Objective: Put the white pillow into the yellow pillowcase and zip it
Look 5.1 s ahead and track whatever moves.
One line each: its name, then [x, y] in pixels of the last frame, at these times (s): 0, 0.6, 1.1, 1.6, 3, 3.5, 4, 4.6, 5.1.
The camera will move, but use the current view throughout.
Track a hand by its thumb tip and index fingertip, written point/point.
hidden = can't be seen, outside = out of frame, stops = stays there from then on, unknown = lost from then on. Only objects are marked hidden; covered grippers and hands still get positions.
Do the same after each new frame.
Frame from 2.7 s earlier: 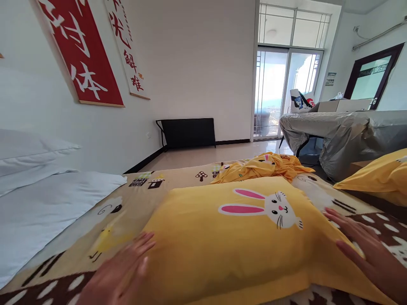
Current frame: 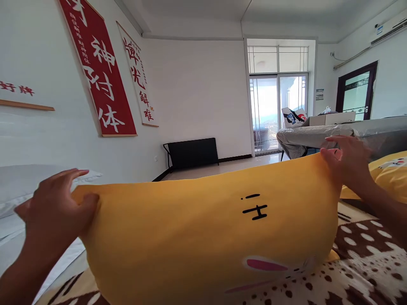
yellow bunny-print pillow: [213, 237] [219, 239] [223, 235] [206, 225] [210, 229] [214, 189] [185, 192] [193, 183] [191, 147]
left hand: [98, 185]/[97, 172] [163, 205]/[158, 211] [141, 194]/[124, 204] unknown
right hand: [319, 149]/[322, 141] [282, 180]/[277, 177] [291, 166]/[300, 173] [301, 143]/[308, 152] unknown

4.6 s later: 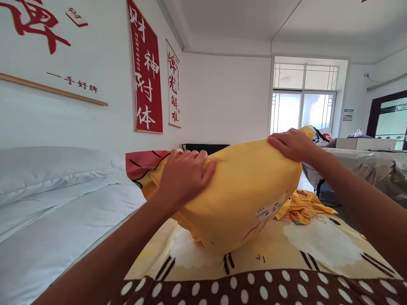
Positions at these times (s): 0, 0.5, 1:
yellow bunny-print pillow: [226, 193] [234, 158] [224, 254]
left hand: [212, 162]/[203, 164] [194, 151]/[180, 171] [152, 204]/[161, 201]

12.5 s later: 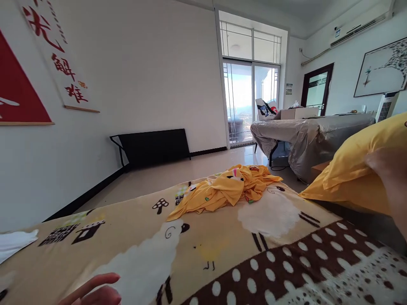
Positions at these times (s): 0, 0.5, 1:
yellow zippered pillowcase: [232, 186] [223, 189] [210, 195]

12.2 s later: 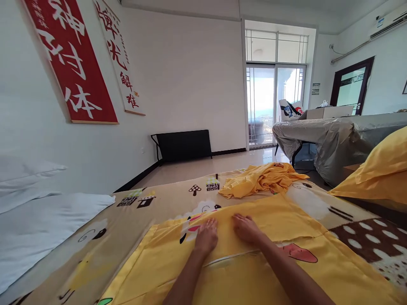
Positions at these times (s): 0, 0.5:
yellow zippered pillowcase: [235, 258] [230, 248]
right hand: [240, 224]/[235, 218] [281, 206]/[279, 199]

